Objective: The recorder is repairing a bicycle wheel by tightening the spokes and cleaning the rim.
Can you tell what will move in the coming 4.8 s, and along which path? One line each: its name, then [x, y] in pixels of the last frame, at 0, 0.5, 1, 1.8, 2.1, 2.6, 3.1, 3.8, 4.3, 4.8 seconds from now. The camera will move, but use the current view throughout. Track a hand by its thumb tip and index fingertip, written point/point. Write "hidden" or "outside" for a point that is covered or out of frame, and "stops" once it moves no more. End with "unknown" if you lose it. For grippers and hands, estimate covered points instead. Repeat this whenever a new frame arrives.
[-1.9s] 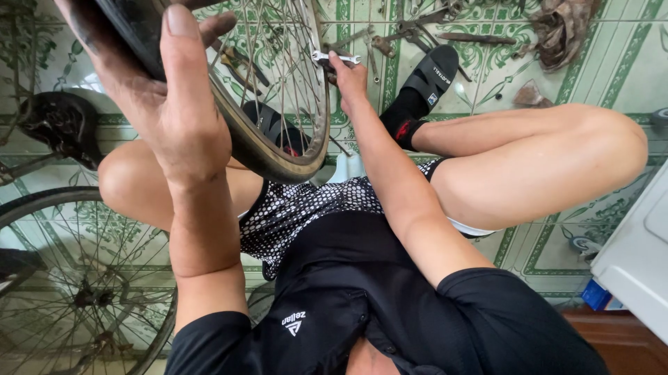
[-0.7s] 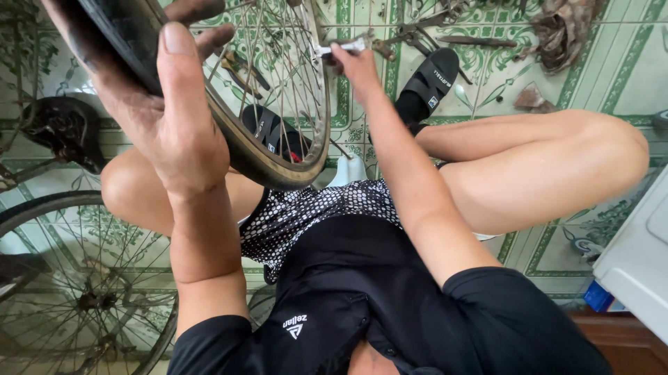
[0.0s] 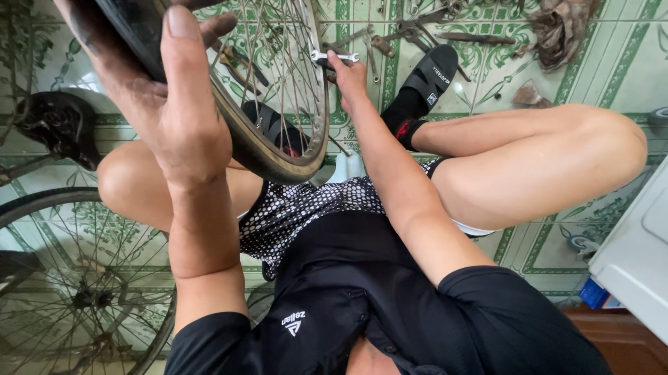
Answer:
small silver open-end wrench: [335, 57] [333, 41] [329, 35] [337, 56] [337, 56] [336, 43] [328, 30] [337, 57] [335, 51] [326, 28]
spoked bicycle wheel with black tire: [242, 68] [242, 66] [249, 69] [243, 72] [243, 72] [243, 70] [247, 64] [246, 68] [241, 67] [244, 45]
left hand: [180, 34]/outside [181, 41]/outside [190, 56]/[74, 8] [177, 23]/outside [181, 31]/outside [185, 43]/[73, 3] [187, 40]/outside [180, 27]/outside [177, 32]/outside [182, 23]/outside
right hand: [330, 53]/[328, 51] [326, 40]/[325, 38] [322, 44]/[319, 41] [332, 52]/[329, 52] [332, 52]/[329, 52] [329, 42]/[328, 43] [321, 38]/[321, 36] [335, 54]/[331, 56] [330, 48]/[327, 51] [321, 29]/[323, 29]

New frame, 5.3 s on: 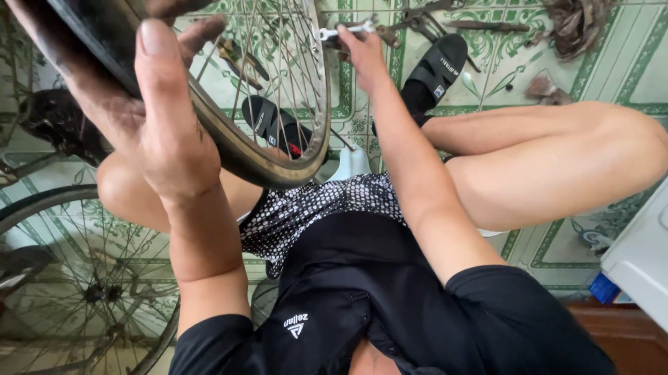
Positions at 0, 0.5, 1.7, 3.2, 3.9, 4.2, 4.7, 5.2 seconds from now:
small silver open-end wrench: [347, 31] [336, 47] [325, 28] [341, 44] [339, 36] [329, 20] [349, 34] [341, 47]
spoked bicycle wheel with black tire: [235, 70] [238, 72] [226, 63] [248, 61] [247, 62] [252, 53] [254, 58] [254, 63]
left hand: [152, 34]/[40, 2] [158, 30]/[55, 1] [152, 48]/[29, 14] [183, 31]/outside [182, 51]/outside [196, 64]/[64, 21] [187, 36]/outside [187, 25]/outside
right hand: [337, 30]/[336, 31] [332, 43]/[328, 48] [319, 28]/[319, 28] [336, 41]/[333, 43] [332, 35]/[330, 38] [324, 28]/[323, 28] [342, 34]/[340, 34] [337, 42]/[332, 46]

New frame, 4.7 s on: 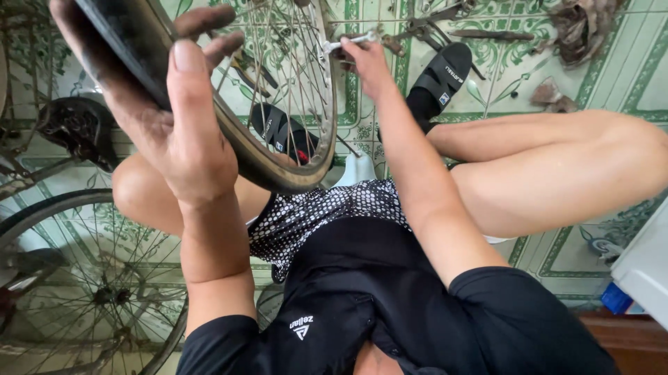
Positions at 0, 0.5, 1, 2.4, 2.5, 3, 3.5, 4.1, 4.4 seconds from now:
small silver open-end wrench: [349, 42] [341, 54] [342, 51] [349, 46] [343, 53] [340, 47] [341, 33] [336, 20] [347, 44]
spoked bicycle wheel with black tire: [247, 73] [248, 77] [246, 78] [246, 62] [245, 74] [243, 79] [240, 59] [235, 65] [237, 65]
left hand: [183, 55]/[72, 17] [182, 45]/[75, 8] [181, 47]/[76, 14] [181, 49]/[64, 15] [176, 47]/[56, 13] [173, 48]/[62, 15] [171, 40]/outside [162, 29]/outside [163, 33]/outside
right hand: [341, 42]/[340, 42] [337, 50]/[333, 54] [337, 48]/[333, 50] [344, 43]/[343, 47] [338, 50]/[336, 51] [336, 43]/[333, 47] [335, 33]/[335, 36] [329, 26]/[329, 27] [341, 42]/[340, 46]

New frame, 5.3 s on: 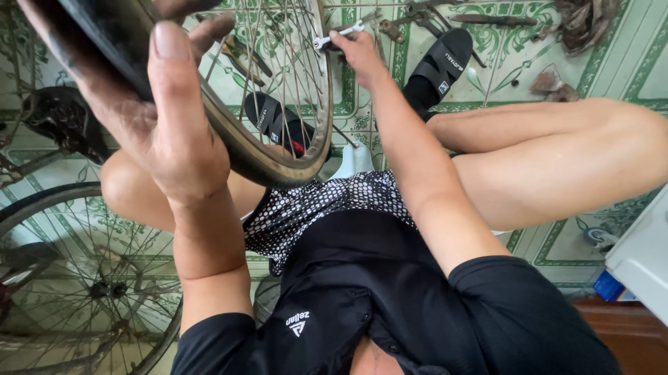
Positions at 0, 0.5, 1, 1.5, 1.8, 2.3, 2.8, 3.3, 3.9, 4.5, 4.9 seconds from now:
small silver open-end wrench: [338, 35] [328, 19] [346, 41] [343, 41] [341, 38] [329, 24] [350, 12] [343, 40] [343, 36] [328, 14] [353, 13]
spoked bicycle wheel with black tire: [240, 70] [236, 50] [242, 73] [239, 77] [237, 77] [231, 56] [230, 70] [240, 80] [238, 76] [238, 39] [238, 35]
left hand: [165, 39]/outside [162, 45]/[37, 6] [163, 38]/[48, 3] [164, 34]/[65, 3] [163, 44]/[59, 10] [168, 62]/[33, 23] [148, 54]/[25, 25] [163, 39]/[61, 3] [163, 41]/[58, 4] [172, 47]/[34, 2] [157, 21]/outside
right hand: [332, 33]/[329, 36] [324, 21]/[325, 20] [343, 37]/[340, 41] [338, 37]/[335, 42] [337, 34]/[334, 39] [326, 19]/[327, 25] [345, 13]/[346, 12] [339, 35]/[337, 40] [337, 32]/[336, 39] [323, 16]/[324, 23] [342, 16]/[342, 19]

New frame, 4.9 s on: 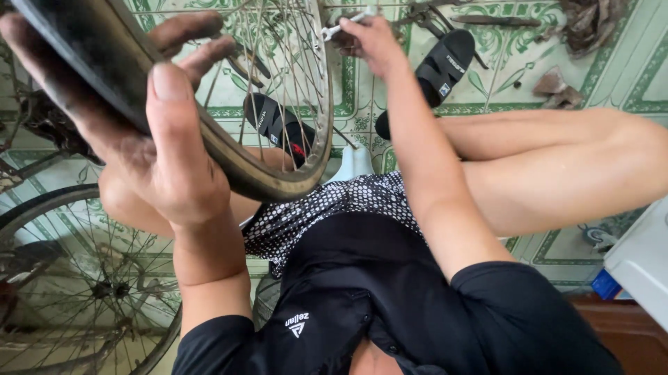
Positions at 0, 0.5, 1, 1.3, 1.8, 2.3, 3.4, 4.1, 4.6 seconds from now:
small silver open-end wrench: [349, 22] [334, 38] [333, 41] [332, 43] [331, 29] [326, 25] [336, 44] [328, 25] [331, 17]
spoked bicycle wheel with black tire: [235, 77] [237, 75] [238, 82] [237, 88] [232, 93] [232, 87] [233, 98] [230, 88] [232, 74]
left hand: [152, 79]/[12, 34] [148, 47]/[5, 5] [157, 56]/[19, 20] [144, 70]/[11, 32] [149, 100]/[9, 56] [144, 98]/outside [145, 75]/[22, 50] [142, 91]/outside [141, 86]/[16, 51]
right hand: [338, 26]/[338, 28] [330, 34]/[326, 38] [328, 36]/[324, 40] [327, 39]/[323, 41] [325, 29]/[325, 32] [321, 25]/[322, 28] [331, 40]/[327, 43] [320, 24]/[319, 27] [330, 18]/[329, 15]

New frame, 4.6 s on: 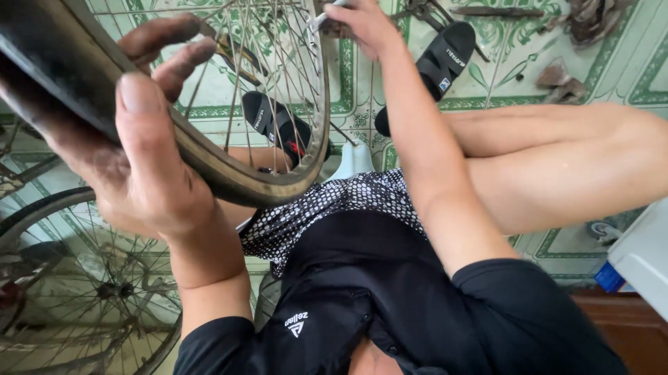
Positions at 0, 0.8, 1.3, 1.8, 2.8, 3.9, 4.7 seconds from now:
small silver open-end wrench: [328, 14] [334, 36] [332, 36] [316, 21] [334, 39] [323, 21] [342, 22]
spoked bicycle wheel with black tire: [225, 79] [229, 98] [224, 91] [222, 76] [232, 88] [226, 90] [232, 81]
left hand: [132, 95]/[5, 63] [133, 78]/[12, 50] [133, 78]/[13, 50] [153, 101]/[15, 76] [139, 62]/[14, 31] [145, 99]/[10, 57] [138, 65]/[17, 42]
right hand: [326, 15]/[326, 12] [327, 33]/[324, 36] [325, 32]/[323, 35] [311, 15]/[314, 18] [330, 34]/[325, 41] [321, 14]/[321, 17] [336, 18]/[334, 21]

